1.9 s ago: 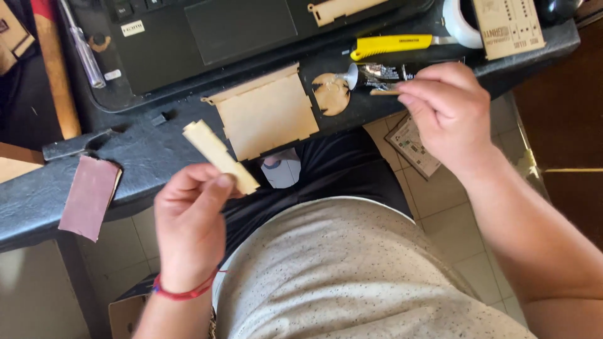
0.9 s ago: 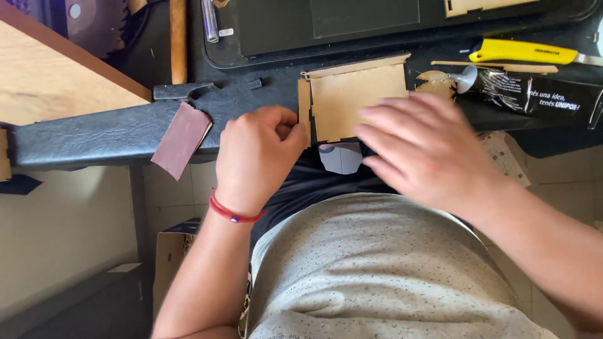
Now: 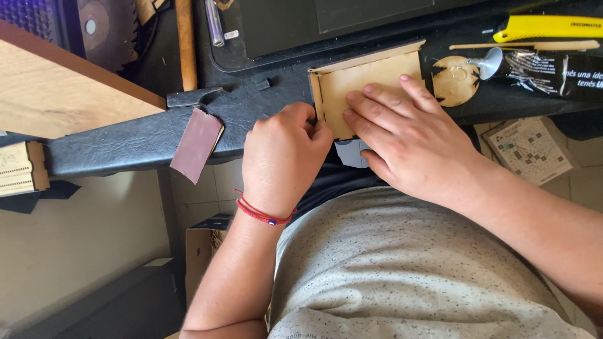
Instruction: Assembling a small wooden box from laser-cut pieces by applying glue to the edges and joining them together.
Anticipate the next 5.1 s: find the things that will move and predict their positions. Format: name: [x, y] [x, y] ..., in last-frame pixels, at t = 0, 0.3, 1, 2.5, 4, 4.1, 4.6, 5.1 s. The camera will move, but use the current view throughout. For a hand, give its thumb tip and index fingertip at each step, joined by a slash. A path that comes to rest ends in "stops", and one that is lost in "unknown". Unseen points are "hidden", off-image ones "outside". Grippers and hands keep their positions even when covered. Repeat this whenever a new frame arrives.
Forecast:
partly assembled wooden box: [369, 92] [369, 90] [370, 87] [375, 87] [352, 112] [347, 119] [348, 113] [356, 110]
short wooden side strip: [317, 99] [316, 98] [320, 95] [326, 99] [328, 109] [326, 111] [323, 97] [324, 95]
left hand: [311, 128]/[303, 143] [312, 127]/[311, 139] [317, 110]/[308, 129] [321, 103]/[324, 131] [323, 106]/[320, 134] [320, 107]/[314, 133] [317, 107]/[308, 129] [317, 106]/[310, 125]
right hand: [365, 154]/[346, 114] [365, 154]/[346, 115] [369, 142]/[349, 114] [376, 136]/[357, 114] [364, 69]/[363, 86] [338, 69]/[346, 77] [344, 84]/[345, 78] [353, 82]/[340, 78]

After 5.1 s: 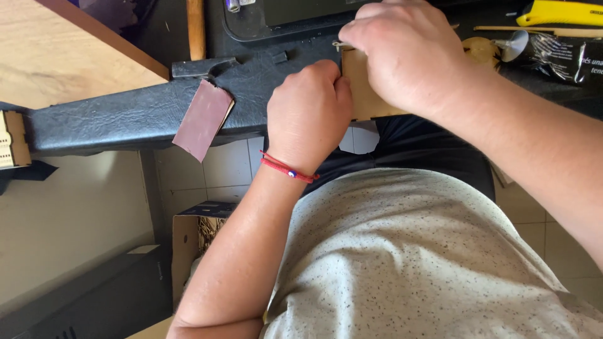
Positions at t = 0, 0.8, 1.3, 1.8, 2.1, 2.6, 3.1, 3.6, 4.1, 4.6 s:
partly assembled wooden box: [372, 89] [343, 55] [371, 118] [334, 165] [348, 175] [367, 179] [405, 169] [410, 193] [446, 206] [439, 202]
short wooden side strip: [343, 71] [298, 57] [352, 124] [353, 166] [370, 171] [387, 176] [504, 157] [516, 195] outside [560, 215]
left hand: [335, 82]/[327, 102] [297, 80]/[294, 72] [311, 253]/[276, 60] [368, 241]/[326, 85] [385, 250]/[332, 98] [414, 246]/[338, 105] [396, 254]/[315, 92] [395, 245]/[344, 129] [375, 279]/[245, 132] [401, 295]/[370, 121]
right hand: [373, 59]/[359, 54] [340, 42]/[310, 33] [388, 92]/[378, 44] [378, 269]/[361, 49] [373, 256]/[349, 82] [389, 260]/[375, 94] [503, 296]/outside [482, 291]/outside unknown

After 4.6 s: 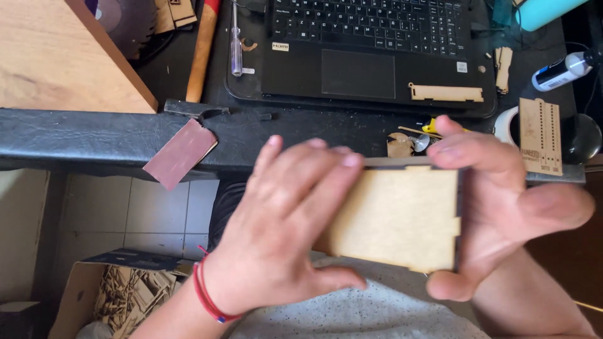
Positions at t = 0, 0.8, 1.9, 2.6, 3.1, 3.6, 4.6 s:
partly assembled wooden box: [396, 217] [309, 175] [332, 184] [332, 210] [334, 206] [317, 156] [337, 135]
short wooden side strip: [458, 221] [351, 171] [367, 177] [376, 211] [377, 204] [282, 141] [303, 134]
left hand: [368, 290]/[354, 162] [301, 228]/[276, 188] [300, 194]/[327, 163] [288, 188]/[319, 146] [290, 190]/[313, 145] [287, 170]/[273, 142] [279, 209]/[277, 236]
right hand: [434, 294]/[526, 203] [389, 169]/[372, 134] [368, 160]/[367, 119] [372, 175]/[350, 148] [366, 165]/[344, 144] [352, 142]/[343, 136] [443, 115]/[445, 86]

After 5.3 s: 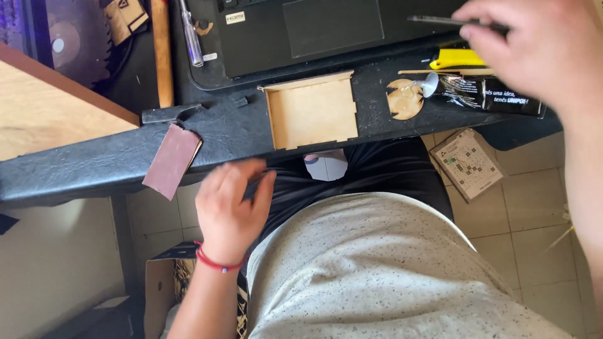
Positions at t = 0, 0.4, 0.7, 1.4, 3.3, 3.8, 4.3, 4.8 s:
long wooden strip with hinge loop: [462, 22] [356, 179] [339, 161] [337, 130] [333, 97] stops
yellow utility knife: [460, 58] [460, 58] [460, 58] [460, 58] [509, 44] [476, 62] [427, 90] [344, 137]
left hand: [270, 171]/[262, 169] [293, 145]/[276, 120] [296, 150]/[275, 111] [290, 176]/[291, 167] [283, 156]/[280, 120] [277, 159]/[276, 123] [278, 159]/[269, 122] [287, 167]/[282, 133]
right hand: [468, 29]/[461, 13] [363, 182]/[364, 182] [342, 164]/[341, 167] [351, 129]/[353, 140] [527, 52]/[526, 35] unknown

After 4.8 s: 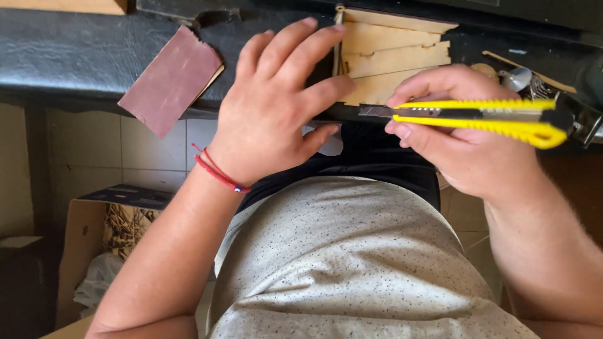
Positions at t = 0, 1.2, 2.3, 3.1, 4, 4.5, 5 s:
yellow utility knife: [471, 115] [450, 111] [448, 84] [444, 79] [543, 71] [584, 68] [528, 56]
left hand: [329, 130]/[347, 85] [352, 116]/[343, 87] [345, 124]/[347, 83] [345, 125]/[347, 83] [357, 96]/[348, 93] [345, 98]/[339, 104] [345, 110]/[344, 77]
right hand: [389, 125]/[397, 99] [361, 93]/[390, 98] [362, 81]/[395, 83] [353, 78]/[383, 84] outside [585, 90]/[590, 52] [535, 60]/[546, 42]

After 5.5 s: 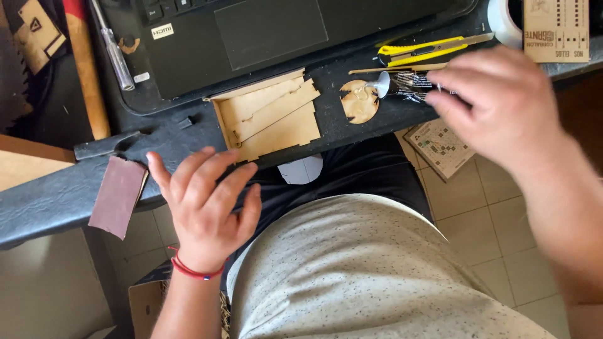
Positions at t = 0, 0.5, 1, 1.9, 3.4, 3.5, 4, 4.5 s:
long wooden strip with hinge loop: [275, 111] [296, 99] [294, 119] [358, 176] [259, 152] stops
thin wooden glue stick: [398, 69] [398, 69] [361, 76] hidden [401, 113] [403, 113] [421, 89] [436, 90]
black glue tube: [415, 87] [415, 87] [415, 87] [415, 87] [396, 109] [397, 111] [417, 100] [437, 145]
left hand: [254, 182]/[254, 169] [281, 126]/[276, 118] [279, 122]/[279, 124] [348, 182]/[342, 166] [341, 145]/[340, 138] [346, 144]/[344, 144] [350, 154]/[344, 142] [377, 175]/[377, 161]
right hand: [426, 93]/[434, 81] [415, 109]/[417, 96] [378, 75]/[382, 77] [412, 89]/[407, 63] [414, 126]/[409, 95] [417, 128]/[418, 101] [424, 104]/[436, 110] [424, 111]/[412, 135]

